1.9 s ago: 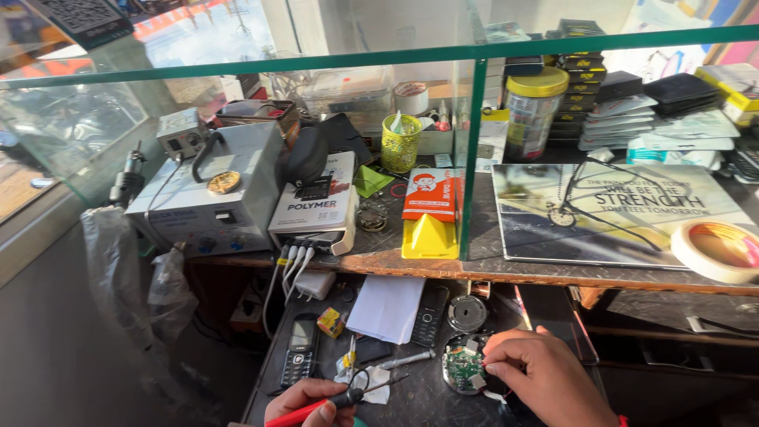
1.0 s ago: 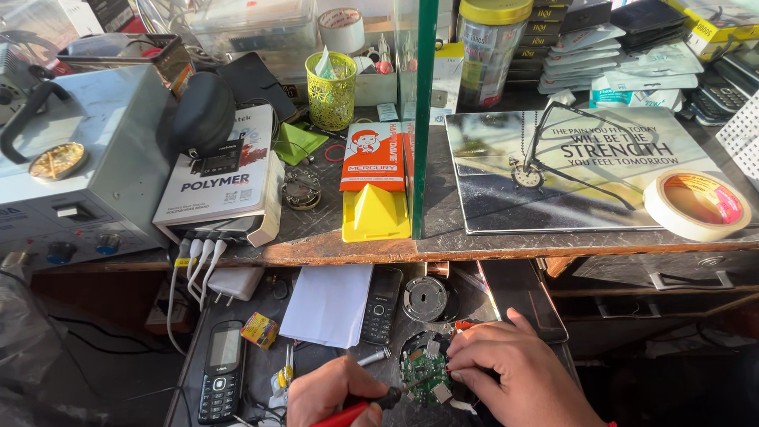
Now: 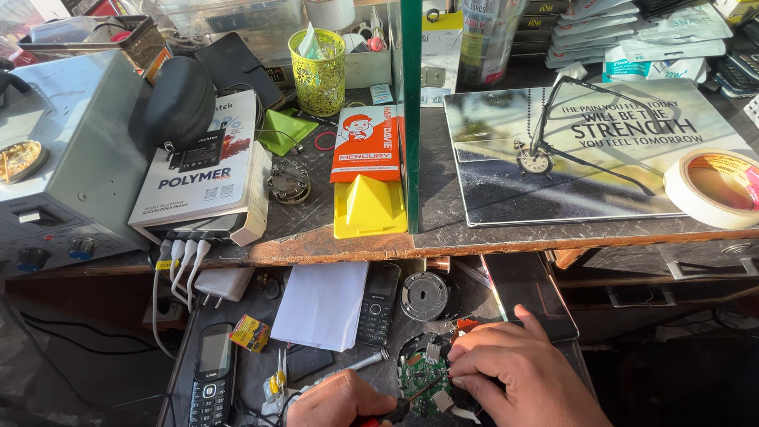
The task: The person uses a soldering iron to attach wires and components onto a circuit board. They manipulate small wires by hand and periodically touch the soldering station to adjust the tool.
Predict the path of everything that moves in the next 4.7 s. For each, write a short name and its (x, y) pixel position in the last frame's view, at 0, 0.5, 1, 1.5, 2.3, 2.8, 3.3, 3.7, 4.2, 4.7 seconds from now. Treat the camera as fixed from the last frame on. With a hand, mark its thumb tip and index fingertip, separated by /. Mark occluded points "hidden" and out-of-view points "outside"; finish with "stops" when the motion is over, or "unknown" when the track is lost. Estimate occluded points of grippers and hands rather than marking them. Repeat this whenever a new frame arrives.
red-handled soldering iron: (396, 410) (395, 411) (356, 405) (378, 409) (393, 415) stops
left hand: (391, 416)/(377, 408) (392, 417)/(376, 408) (358, 401)/(353, 382) (370, 409)/(355, 400) (383, 412)/(372, 412) (382, 414)/(371, 411) (389, 420)/(373, 412) stops

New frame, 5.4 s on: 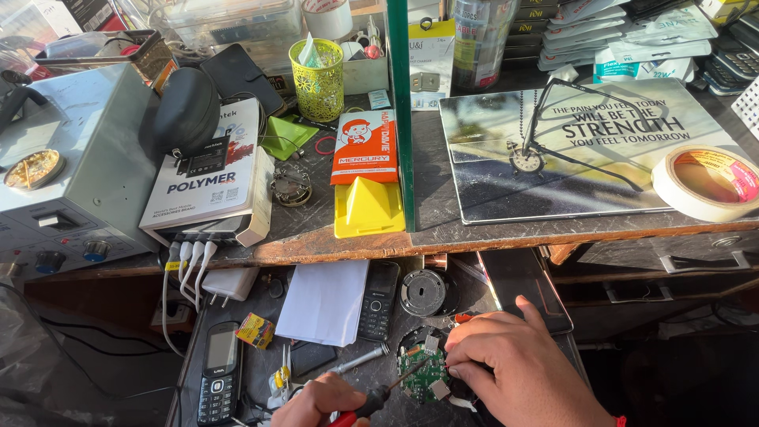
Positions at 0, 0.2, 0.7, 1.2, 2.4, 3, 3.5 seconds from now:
red-handled soldering iron: (371, 403) (348, 400) (333, 394) (342, 389) (377, 380) (341, 399) (342, 393)
left hand: (365, 407)/(350, 398) (337, 405)/(324, 396) (321, 403)/(305, 390) (334, 399)/(317, 387) (404, 407)/(402, 392) (385, 412)/(381, 400) (394, 403)/(382, 389)
right hand: (457, 369)/(458, 370) (459, 373)/(458, 372) (472, 345)/(465, 321) (465, 357)/(451, 341) (472, 372)/(462, 343) (468, 368)/(455, 347) outside/(483, 419)

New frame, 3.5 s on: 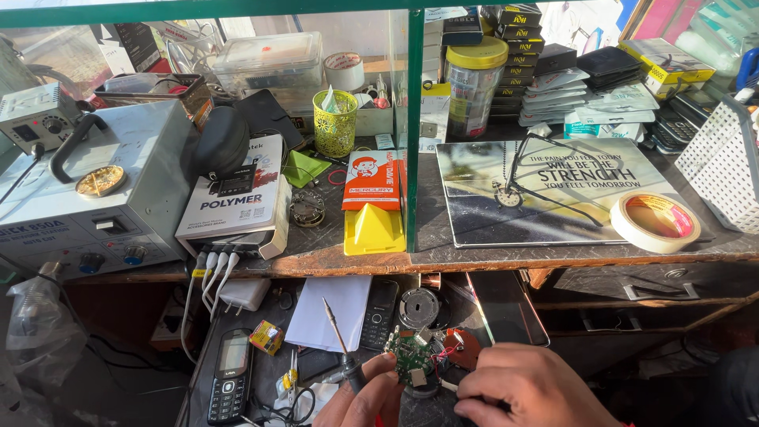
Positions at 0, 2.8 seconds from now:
left hand: (397, 385)/(389, 371) (62, 100)/(48, 101)

